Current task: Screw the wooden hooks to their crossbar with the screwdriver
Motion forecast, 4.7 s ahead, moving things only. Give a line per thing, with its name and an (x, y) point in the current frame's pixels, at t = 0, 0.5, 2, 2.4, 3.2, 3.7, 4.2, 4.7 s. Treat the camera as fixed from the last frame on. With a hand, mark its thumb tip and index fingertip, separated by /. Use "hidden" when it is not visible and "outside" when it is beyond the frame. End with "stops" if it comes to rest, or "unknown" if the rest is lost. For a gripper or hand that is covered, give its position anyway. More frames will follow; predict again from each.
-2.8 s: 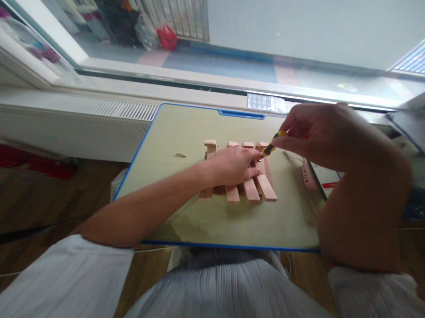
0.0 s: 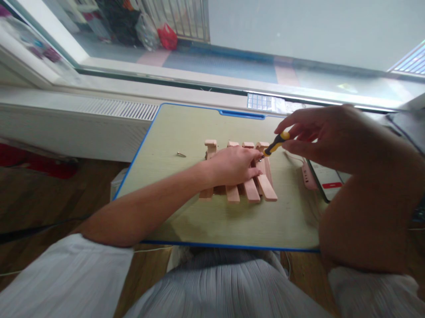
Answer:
right hand: (288, 143)/(278, 140) (274, 136)/(292, 139) (285, 143)/(278, 141) (276, 138)/(293, 140) (287, 142)/(278, 140) (274, 139)/(291, 140) (285, 145)/(276, 142) (273, 139)/(290, 141)

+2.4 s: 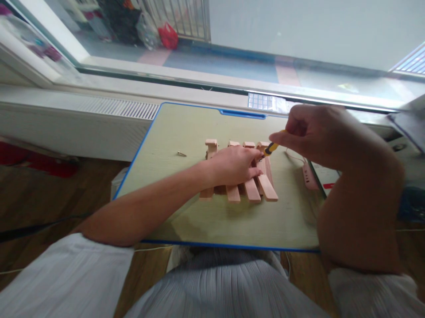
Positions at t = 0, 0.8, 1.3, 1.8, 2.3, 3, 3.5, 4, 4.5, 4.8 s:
right hand: (277, 138)/(294, 139) (288, 142)/(279, 139) (275, 138)/(292, 140) (286, 145)/(277, 142) (274, 138)/(291, 140) (287, 141)/(279, 139) (277, 136)/(296, 142) (280, 141)/(277, 136) (285, 143)/(281, 140) (280, 140)/(288, 142)

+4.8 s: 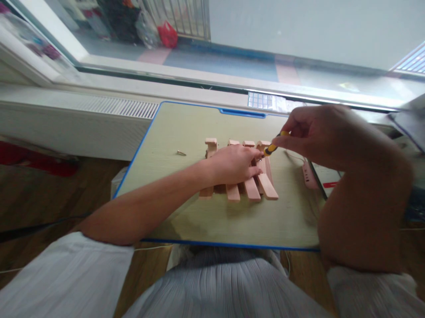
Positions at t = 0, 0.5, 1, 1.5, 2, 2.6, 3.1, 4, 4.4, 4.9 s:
right hand: (280, 139)/(288, 140) (274, 135)/(294, 143) (285, 143)/(281, 139) (283, 142)/(281, 140) (282, 139)/(294, 141) (278, 137)/(294, 144) (288, 145)/(285, 144) (270, 141)/(293, 147) (279, 149)/(277, 138) (272, 143)/(293, 150)

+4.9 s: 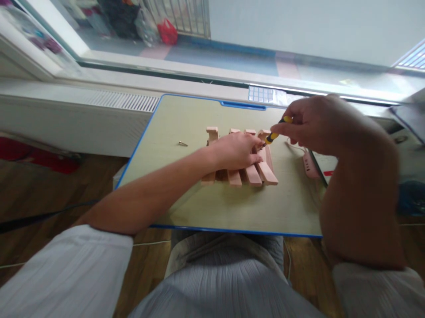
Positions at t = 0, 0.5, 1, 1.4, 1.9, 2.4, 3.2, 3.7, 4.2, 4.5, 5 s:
yellow and black screwdriver: (276, 133) (276, 129) (277, 131) (279, 130) (296, 133) (296, 138) (280, 150) (275, 151) (285, 146) stops
small metal screw: (183, 144) (183, 144) (183, 144) (183, 144) (183, 144) (184, 143) (252, 156) (255, 157) hidden hidden hidden
left hand: (262, 158)/(262, 150) (262, 157)/(257, 153) (262, 156)/(259, 152) (260, 156)/(260, 150) (188, 138)/(190, 134) (183, 146)/(181, 148) (249, 159)/(248, 161) (250, 159)/(249, 160) (251, 156)/(255, 159) (259, 155)/(263, 159) (262, 159)/(267, 164)
right hand: (271, 129)/(292, 134) (275, 130)/(274, 119) (271, 126)/(290, 134) (271, 137)/(278, 131) (293, 131)/(298, 131) (292, 127)/(296, 135) (257, 163)/(273, 164) (254, 163)/(260, 160) (268, 149)/(283, 157) (270, 152)/(283, 157) (273, 153)/(283, 156)

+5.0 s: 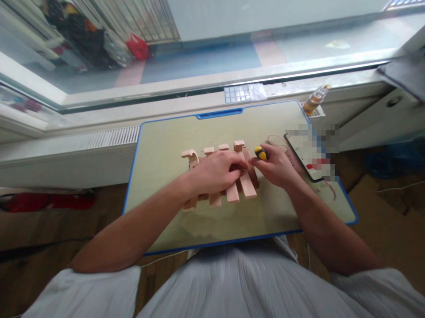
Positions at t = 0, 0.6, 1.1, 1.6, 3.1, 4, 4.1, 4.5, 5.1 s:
yellow and black screwdriver: (261, 154) (277, 150) (261, 151) (257, 154) (255, 154) (247, 157) stops
left hand: (241, 171)/(248, 174) (244, 172)/(250, 173) (242, 172)/(245, 176) (242, 171)/(245, 176) (240, 171)/(240, 177) (243, 168)/(249, 171) (244, 168)/(250, 170) (247, 166)/(249, 159) (248, 168)/(255, 161)
right hand: (252, 161)/(262, 162) (265, 140)/(273, 150) (243, 161)/(256, 157) (241, 161)/(254, 160) (236, 154)/(253, 163) (246, 167)/(245, 152) (244, 168)/(253, 151) (233, 169)/(262, 151) (247, 158)/(252, 148)

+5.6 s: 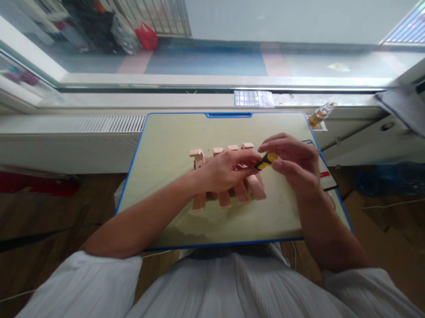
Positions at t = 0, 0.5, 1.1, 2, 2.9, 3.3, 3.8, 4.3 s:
right hand: (269, 164)/(263, 151) (260, 170)/(275, 158) (262, 163)/(266, 151) (260, 165)/(260, 149) (263, 164)/(260, 149) (258, 166)/(272, 155) (266, 165)/(265, 150) (259, 166)/(274, 156)

